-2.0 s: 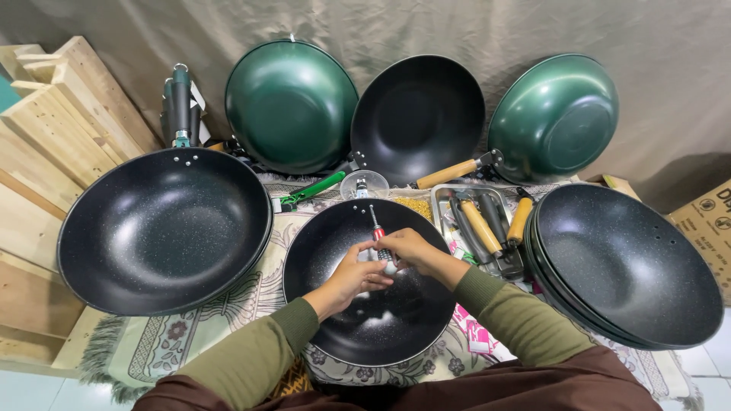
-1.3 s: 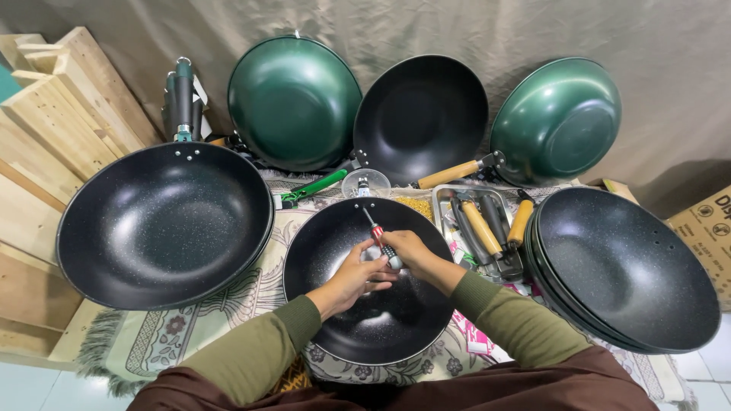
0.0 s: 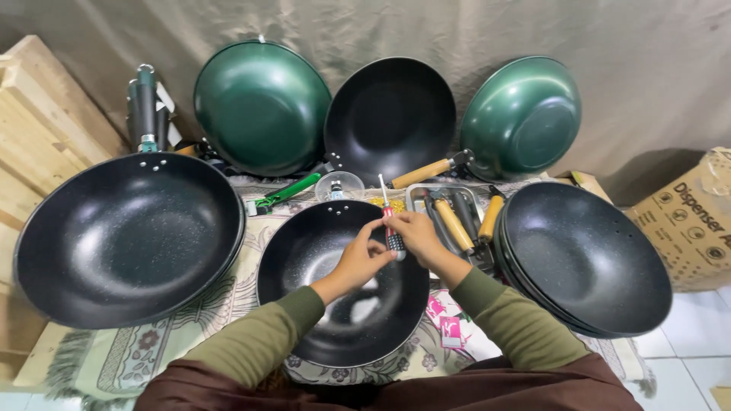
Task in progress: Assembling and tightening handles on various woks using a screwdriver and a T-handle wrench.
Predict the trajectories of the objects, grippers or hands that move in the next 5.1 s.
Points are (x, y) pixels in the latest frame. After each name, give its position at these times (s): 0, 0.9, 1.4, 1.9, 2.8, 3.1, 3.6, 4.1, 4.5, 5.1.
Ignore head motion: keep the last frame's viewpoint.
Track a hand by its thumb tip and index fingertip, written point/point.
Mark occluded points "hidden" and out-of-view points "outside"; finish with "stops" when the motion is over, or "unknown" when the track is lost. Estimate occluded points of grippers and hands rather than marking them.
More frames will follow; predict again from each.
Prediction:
red-and-white handled screwdriver: (391, 223) (426, 239) (430, 240) stops
dark grey handle grip: hidden hidden hidden (446, 210) (445, 171) (413, 182) (393, 195) (415, 197) (414, 198) (445, 196)
left hand: (397, 255)/(383, 221) (435, 271)/(424, 251) (407, 234)/(408, 232) (413, 237)/(403, 213) (443, 207)/(432, 173) (406, 195)/(412, 167) (384, 192)/(395, 173) (405, 208)/(404, 181) (408, 201)/(410, 184) (420, 236)/(410, 210)
right hand: (385, 220)/(387, 224) (426, 228)/(431, 229) (403, 242)/(407, 243) (432, 225)/(438, 226) (443, 178)/(450, 150) (402, 190)/(410, 163) (388, 204)/(392, 186) (419, 173)/(428, 160) (414, 176)/(418, 169) (441, 183)/(471, 172)

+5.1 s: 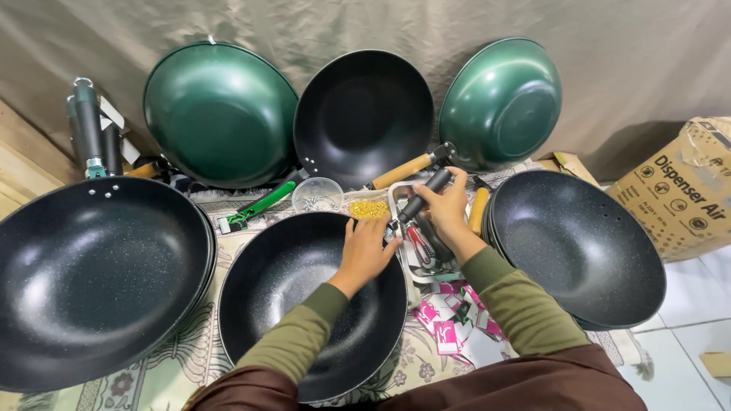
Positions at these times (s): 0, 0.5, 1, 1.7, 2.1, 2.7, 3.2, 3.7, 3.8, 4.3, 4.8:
dark grey handle grip: (423, 196) (416, 199) (414, 199) (412, 198) (411, 202) (411, 198) (411, 195) (408, 195) (408, 195) (406, 193) (400, 198)
left hand: (399, 241)/(388, 215) (389, 227)/(380, 215) stops
right hand: (417, 184)/(446, 169) (413, 184)/(443, 173) (414, 186)/(440, 177) (413, 184)/(439, 176) (412, 189)/(436, 184) (410, 187)/(437, 173) (401, 196)/(435, 170) (397, 198)/(431, 165) (397, 199)/(432, 166) (388, 201)/(428, 163) (381, 207)/(424, 174)

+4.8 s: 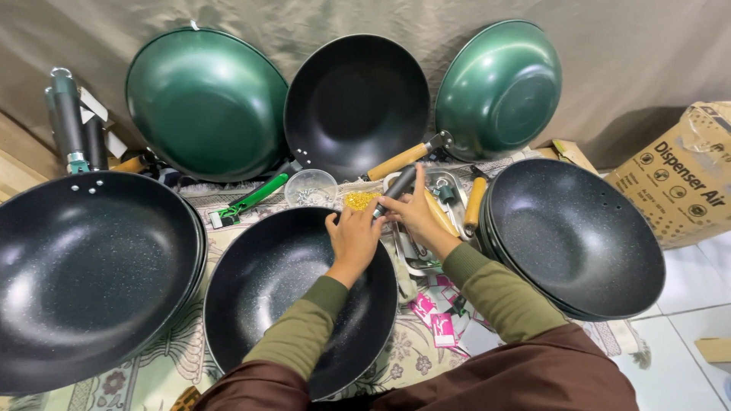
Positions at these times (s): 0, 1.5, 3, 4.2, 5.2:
black speckled wok: (300, 304) (291, 303) (291, 303) (297, 300) (282, 354)
dark grey handle grip: (396, 190) (383, 191) (383, 191) (391, 190) (379, 224)
long ring bolt with green end cap: hidden hidden (420, 187) (434, 168) (455, 164)
left hand: (383, 218)/(377, 200) (443, 200)/(430, 195) (405, 220)/(409, 219) (392, 229)/(374, 195) (376, 247)/(357, 250)
right hand: (377, 200)/(420, 165) (440, 185)/(448, 176) (433, 165)/(420, 163) (436, 151)/(444, 146) (466, 149)/(478, 144)

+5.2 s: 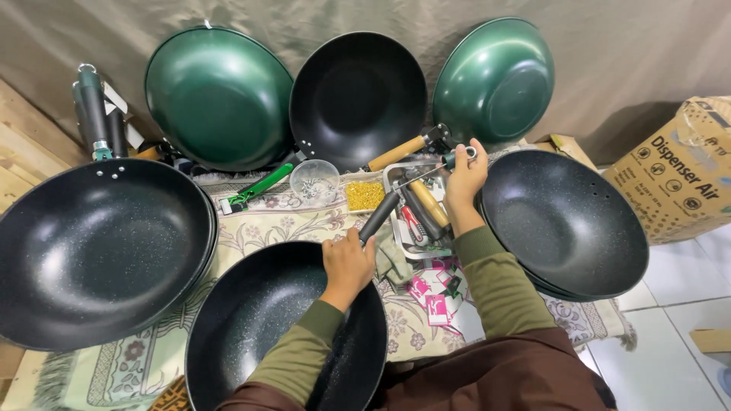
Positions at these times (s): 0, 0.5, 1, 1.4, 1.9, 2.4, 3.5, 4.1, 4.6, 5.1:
long ring bolt with green end cap: (453, 159) (445, 159) (398, 190) (403, 194) (402, 192) stops
right hand: (464, 144)/(476, 140) (457, 142)/(466, 139) (404, 174)/(405, 166) (409, 179)/(409, 168) (398, 180)/(408, 166) (406, 169)/(411, 176) (394, 179)/(397, 169) (416, 180)/(394, 167) (417, 180)/(393, 169) (399, 180)/(394, 168)

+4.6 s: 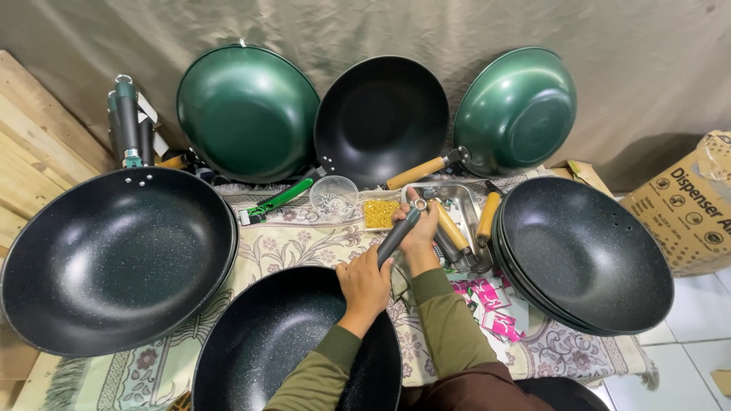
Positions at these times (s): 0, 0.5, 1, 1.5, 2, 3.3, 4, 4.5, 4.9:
right hand: (436, 199)/(412, 187) (417, 198)/(413, 186) (429, 196)/(414, 186) (429, 200)/(414, 187) (431, 202)/(413, 186) (434, 202)/(412, 190) (428, 200)/(411, 188) (436, 201)/(410, 188) (422, 197)/(411, 189)

